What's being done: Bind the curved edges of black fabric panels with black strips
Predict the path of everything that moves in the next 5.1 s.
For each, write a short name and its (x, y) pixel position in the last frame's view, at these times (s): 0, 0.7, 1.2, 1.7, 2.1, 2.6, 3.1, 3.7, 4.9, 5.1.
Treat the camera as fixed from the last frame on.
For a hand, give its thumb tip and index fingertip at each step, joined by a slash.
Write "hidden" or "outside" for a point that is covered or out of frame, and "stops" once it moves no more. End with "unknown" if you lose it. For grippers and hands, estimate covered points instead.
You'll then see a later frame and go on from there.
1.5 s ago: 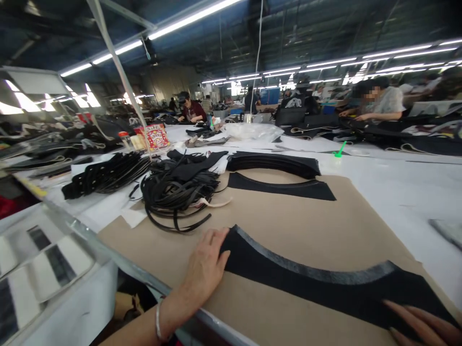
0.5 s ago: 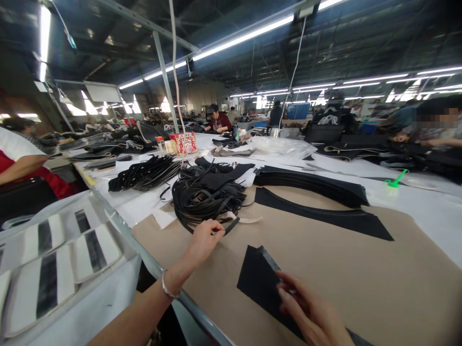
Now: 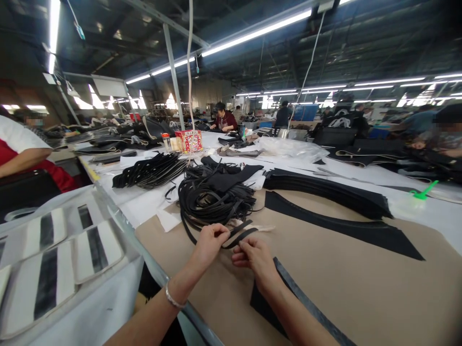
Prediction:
black curved fabric panel: (303, 317) (303, 317) (303, 317) (303, 317) (303, 317) (303, 317) (303, 317) outside outside outside
black binding strip: (225, 245) (248, 242) outside outside outside outside outside outside outside outside
black binding strip: (199, 240) (215, 251) (227, 258) stops
left hand: (229, 232)/(231, 237) (257, 231)/(247, 217) unknown
right hand: (236, 240)/(240, 247) (257, 267)/(245, 234) unknown

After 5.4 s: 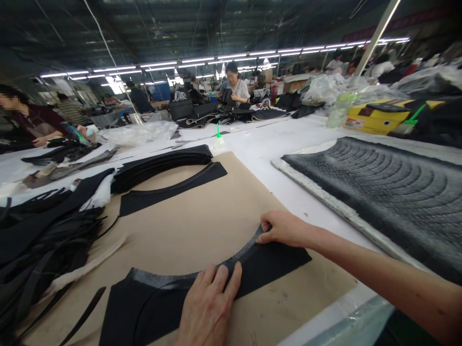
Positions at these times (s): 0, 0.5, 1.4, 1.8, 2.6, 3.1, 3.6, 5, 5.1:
black curved fabric panel: (213, 288) (212, 286) (237, 280) (212, 291) (218, 288) (221, 284) (221, 287) (208, 289) (207, 288)
black binding strip: (215, 275) (214, 275) (226, 272) (205, 281) (210, 276) (213, 274) (216, 274) (203, 279) (203, 279)
left hand: (217, 292)/(240, 263) (216, 291)/(240, 264) (226, 296)/(228, 269) (159, 298)/(167, 278) (149, 289)/(155, 286) (153, 286)/(159, 284) (153, 284)/(151, 279) (130, 281)/(130, 275) (120, 285)/(129, 276)
right hand: (260, 239)/(266, 233) (268, 226)/(267, 228) unknown

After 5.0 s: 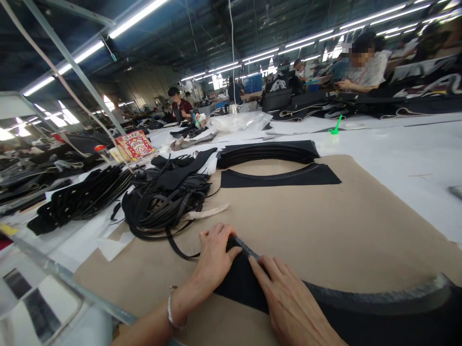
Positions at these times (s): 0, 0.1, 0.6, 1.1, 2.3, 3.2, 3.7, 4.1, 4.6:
black curved fabric panel: (314, 308) (313, 307) (314, 308) (314, 307) (317, 310) (321, 312) (324, 313) (324, 312) (320, 307)
black binding strip: (314, 295) (314, 294) (316, 298) (315, 296) (319, 297) (321, 299) (324, 300) (326, 299) (320, 295)
left hand: (235, 244)/(236, 240) (229, 243)/(236, 240) (226, 247)/(237, 242) (232, 242)/(239, 242) (223, 241)/(231, 237) (237, 248)/(239, 245) (237, 247)/(236, 250) (236, 244)/(236, 248) (237, 243)/(233, 244)
right hand: (276, 291)/(250, 259) (272, 287)/(248, 257) (263, 273)/(247, 254) (262, 277)/(248, 261) (263, 281)/(248, 260) (261, 279)/(248, 260) (264, 279)/(255, 274) (263, 281)/(254, 268) (263, 283)/(253, 264)

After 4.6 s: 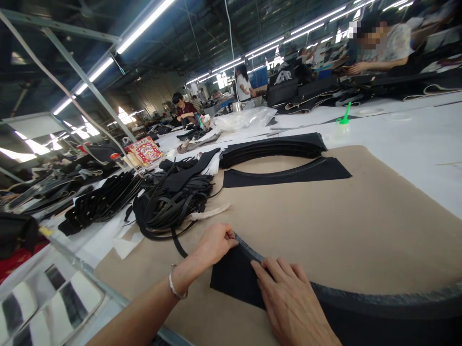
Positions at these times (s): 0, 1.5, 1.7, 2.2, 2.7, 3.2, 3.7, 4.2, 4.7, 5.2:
black curved fabric panel: (320, 309) (319, 312) (316, 310) (311, 306) (308, 305) (307, 307) (307, 310) stops
black binding strip: (321, 297) (320, 297) (317, 297) (311, 294) (308, 294) (308, 295) (307, 296) (309, 299) stops
left hand: (237, 243)/(233, 244) (231, 243)/(242, 244) (227, 249)/(240, 247) (234, 243)/(241, 241) (233, 240)/(239, 246) (227, 238)/(237, 245) (222, 251)/(236, 251) (220, 254)/(235, 250) stops
right hand: (262, 283)/(251, 264) (265, 284)/(250, 261) (267, 284)/(249, 262) (248, 252)/(247, 245) (249, 252)/(245, 252) (252, 258)/(241, 255) (249, 257)/(238, 251) (247, 255)/(236, 245) (242, 253)/(232, 240) (238, 255)/(227, 233)

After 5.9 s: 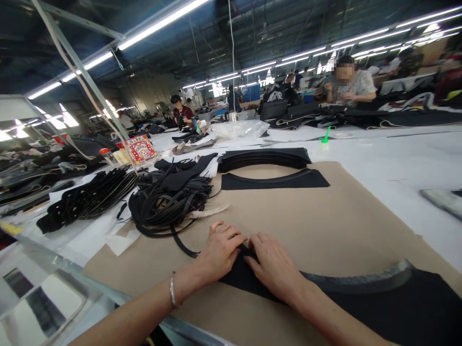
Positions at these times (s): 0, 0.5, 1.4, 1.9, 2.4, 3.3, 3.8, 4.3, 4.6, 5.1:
black curved fabric panel: (307, 295) (303, 296) (307, 299) (312, 302) (320, 322) outside outside (303, 345) outside outside
black binding strip: (309, 283) (306, 283) (310, 286) (314, 288) (321, 305) (319, 326) (322, 335) (302, 323) (306, 324) (310, 327)
left hand: (234, 245)/(246, 244) (242, 248)/(255, 254) (241, 263)/(261, 261) (247, 267)/(265, 266) (256, 286)/(274, 280) (265, 309)/(287, 301) (290, 337)/(308, 316) (261, 298)/(284, 292) (265, 299)/(286, 295) (288, 325)/(310, 314)
right hand: (251, 256)/(251, 252) (261, 261)/(257, 256) (269, 269)/(263, 269) (286, 278)/(276, 281) (294, 294)/(290, 300) (316, 323)/(308, 329) (322, 331)/(314, 341) (296, 307)/(292, 311) (315, 325)/(308, 330) (320, 331)/(311, 333)

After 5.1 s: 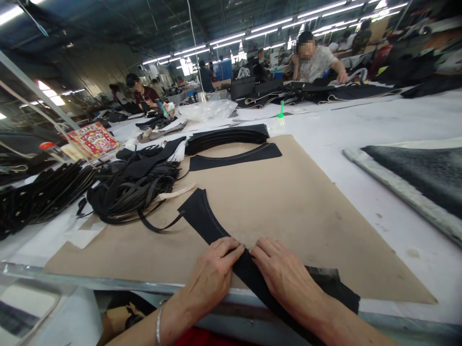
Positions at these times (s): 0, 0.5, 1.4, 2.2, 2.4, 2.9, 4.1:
black curved fabric panel: (249, 273) (246, 271) (249, 267) (247, 265) (245, 258) (245, 256) (248, 252)
black binding strip: (249, 257) (246, 253) (249, 255) (249, 253) (247, 243) (249, 243) (251, 244)
left hand: (233, 259)/(249, 248) (226, 250)/(239, 239) (250, 261)/(263, 256) (261, 279)/(276, 265) (254, 271)/(270, 262) (252, 266)/(271, 256) (278, 281)/(298, 271)
right hand: (257, 258)/(251, 261) (260, 261)/(253, 264) (270, 263)/(268, 268) (285, 273)/(283, 279) (277, 266)/(274, 271) (282, 266)/(279, 271) (313, 281)/(309, 285)

